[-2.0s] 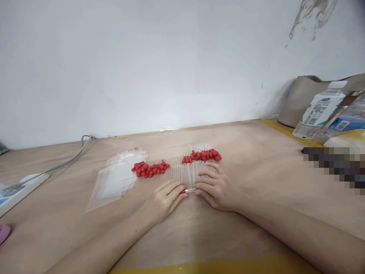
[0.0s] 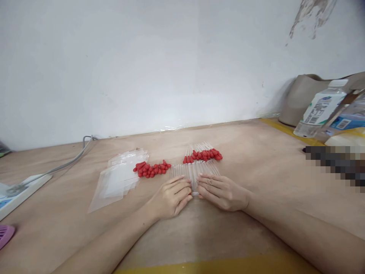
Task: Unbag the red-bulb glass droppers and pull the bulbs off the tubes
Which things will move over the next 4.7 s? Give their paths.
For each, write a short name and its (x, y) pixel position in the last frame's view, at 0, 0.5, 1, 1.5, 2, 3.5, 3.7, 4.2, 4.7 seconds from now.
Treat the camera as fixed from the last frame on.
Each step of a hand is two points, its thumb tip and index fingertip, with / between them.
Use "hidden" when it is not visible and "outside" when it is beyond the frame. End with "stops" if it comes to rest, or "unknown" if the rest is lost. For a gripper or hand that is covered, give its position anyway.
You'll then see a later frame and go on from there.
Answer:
red rubber bulb: (190, 194) (189, 190) (190, 189) (189, 190) (190, 194) (142, 163) stops
clear glass dropper tube: (196, 194) (194, 188) (194, 188) (194, 189) (197, 192) (211, 175) (211, 175) hidden hidden
left hand: (190, 196)/(193, 194) (191, 192)/(194, 186) (190, 191)/(193, 187) (189, 191)/(192, 191) (191, 195)/(192, 193) (143, 162)/(144, 163) (136, 158)/(138, 156) (193, 158)/(191, 157) (208, 150)/(201, 154)
right hand: (202, 196)/(197, 192) (197, 191)/(193, 187) (198, 191)/(196, 190) (200, 192)/(196, 188) (207, 193)/(200, 189) (210, 179)/(209, 171) (211, 175)/(209, 168) (220, 163)/(219, 166) (221, 162)/(219, 164)

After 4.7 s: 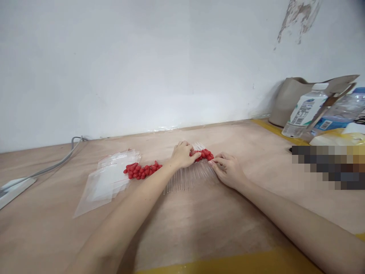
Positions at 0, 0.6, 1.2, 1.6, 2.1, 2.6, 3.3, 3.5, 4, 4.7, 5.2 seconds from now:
red rubber bulb: (191, 154) (176, 178) (183, 184) (185, 185) (185, 189) (184, 190) (175, 187) (173, 183) (174, 176) (138, 153) (137, 161)
clear glass dropper tube: hidden (190, 170) (190, 182) (189, 184) (189, 188) (190, 188) (207, 160) (207, 163) (207, 172) (206, 174) hidden
left hand: (200, 151)/(193, 155) (174, 182)/(173, 180) (186, 191)/(187, 178) (186, 188)/(188, 181) (187, 190)/(188, 185) (185, 190)/(187, 188) (176, 190)/(176, 187) (173, 186)/(178, 178) (167, 182)/(176, 171) (138, 153)/(133, 151) (145, 160)/(140, 161)
right hand: (212, 162)/(210, 164) (201, 181)/(197, 163) (194, 184)/(191, 181) (191, 187)/(188, 183) (191, 189)/(192, 189) (195, 190)/(192, 187) (212, 163)/(208, 161) (211, 165)/(207, 164) (203, 175)/(203, 169) (206, 169)/(205, 169) (207, 169)/(205, 170)

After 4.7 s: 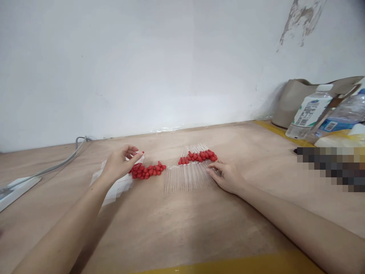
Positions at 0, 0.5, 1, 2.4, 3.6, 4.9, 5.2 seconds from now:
red rubber bulb: (141, 153) (140, 161) hidden hidden hidden hidden hidden
red rubber bulb: (180, 161) (180, 161) (180, 161) (181, 160) (189, 187) (188, 190) (183, 187)
clear glass dropper tube: hidden hidden hidden (184, 151) (193, 185) (195, 190) (198, 186)
left hand: (142, 153)/(137, 151) (148, 160)/(144, 161) (149, 157)/(147, 162) (182, 161)/(180, 161) (191, 189)/(194, 185) (189, 192)/(193, 189) (184, 190)/(186, 188)
right hand: (210, 170)/(208, 169) (210, 170)/(208, 170) (211, 170)/(208, 170) (211, 166)/(214, 150) (195, 189)/(190, 184) (202, 192)/(197, 188) (208, 187)/(201, 184)

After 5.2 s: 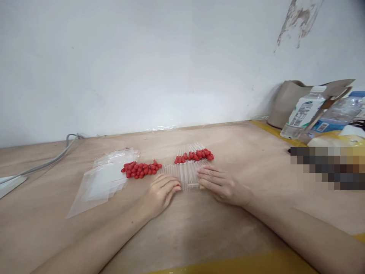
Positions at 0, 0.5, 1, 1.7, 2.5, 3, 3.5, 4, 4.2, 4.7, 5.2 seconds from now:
red rubber bulb: (179, 187) (174, 179) (175, 177) (149, 154) (151, 162) hidden hidden hidden hidden hidden hidden
clear glass dropper tube: (194, 186) (210, 163) (209, 171) (208, 173) hidden hidden hidden hidden hidden hidden hidden
red rubber bulb: hidden hidden hidden (177, 160) (177, 160) (177, 167) (179, 174) (180, 183) (181, 183) (185, 187) (184, 190)
left hand: (179, 190)/(182, 188) (172, 183)/(179, 175) (169, 183)/(179, 174) (150, 157)/(149, 154) (154, 159)/(153, 159) unknown
right hand: (204, 187)/(197, 184) (213, 167)/(208, 164) (206, 173)/(205, 169) (208, 167)/(208, 166) (209, 167)/(208, 167) (210, 167)/(209, 167) (211, 163)/(210, 158) (195, 184)/(191, 173) (193, 184)/(188, 181) (192, 188)/(187, 185) (194, 192)/(192, 191)

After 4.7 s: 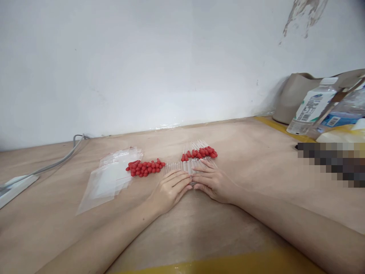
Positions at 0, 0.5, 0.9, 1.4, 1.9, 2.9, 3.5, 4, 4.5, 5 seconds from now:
red rubber bulb: (189, 184) (188, 187) (186, 188) (167, 166) (138, 147) (128, 157) hidden hidden hidden hidden
clear glass dropper tube: (193, 183) (193, 186) (193, 187) (210, 158) (210, 166) (209, 171) hidden hidden hidden hidden
red rubber bulb: hidden hidden hidden (183, 158) (183, 158) (183, 158) (182, 158) (179, 168) (174, 181) (183, 183)
clear glass dropper tube: hidden hidden hidden hidden hidden hidden hidden hidden (190, 174) (190, 182)
left hand: (189, 187)/(194, 180) (187, 190)/(192, 186) (183, 190)/(188, 188) (165, 169)/(169, 164) (140, 151)/(136, 145) (138, 153)/(134, 160) (183, 155)/(178, 159) unknown
right hand: (195, 185)/(190, 183) (198, 189)/(195, 188) (201, 189)/(197, 189) (214, 162)/(209, 157) (211, 168)/(205, 166) (203, 172)/(204, 166) (213, 161)/(211, 160) (215, 159)/(213, 153) (202, 180)/(195, 166) (195, 182)/(191, 180)

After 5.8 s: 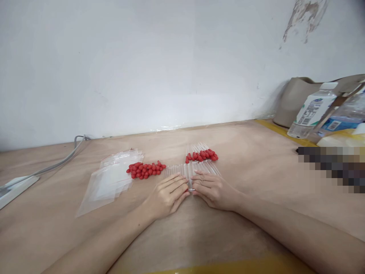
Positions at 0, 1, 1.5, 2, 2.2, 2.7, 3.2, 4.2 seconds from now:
red rubber bulb: (187, 191) (174, 187) (135, 149) (133, 158) (132, 163) hidden hidden hidden
clear glass dropper tube: (192, 190) (209, 177) (220, 166) (218, 172) stops
red-bulb glass dropper: hidden (188, 157) (188, 157) (188, 157) (188, 157) (188, 157) (187, 158) (184, 172)
left hand: (187, 194)/(191, 189) (175, 189)/(179, 185) (136, 152)/(137, 148) (137, 158)/(133, 158) (136, 159)/(133, 161) (158, 151)/(156, 147) (187, 157)/(184, 161) (174, 179)/(177, 176)
right hand: (195, 193)/(192, 193) (210, 179)/(207, 178) (227, 167)/(223, 168) (219, 170)/(223, 176) (217, 169)/(222, 176) (219, 158)/(222, 170) (219, 159)/(220, 170) (225, 156)/(223, 159)

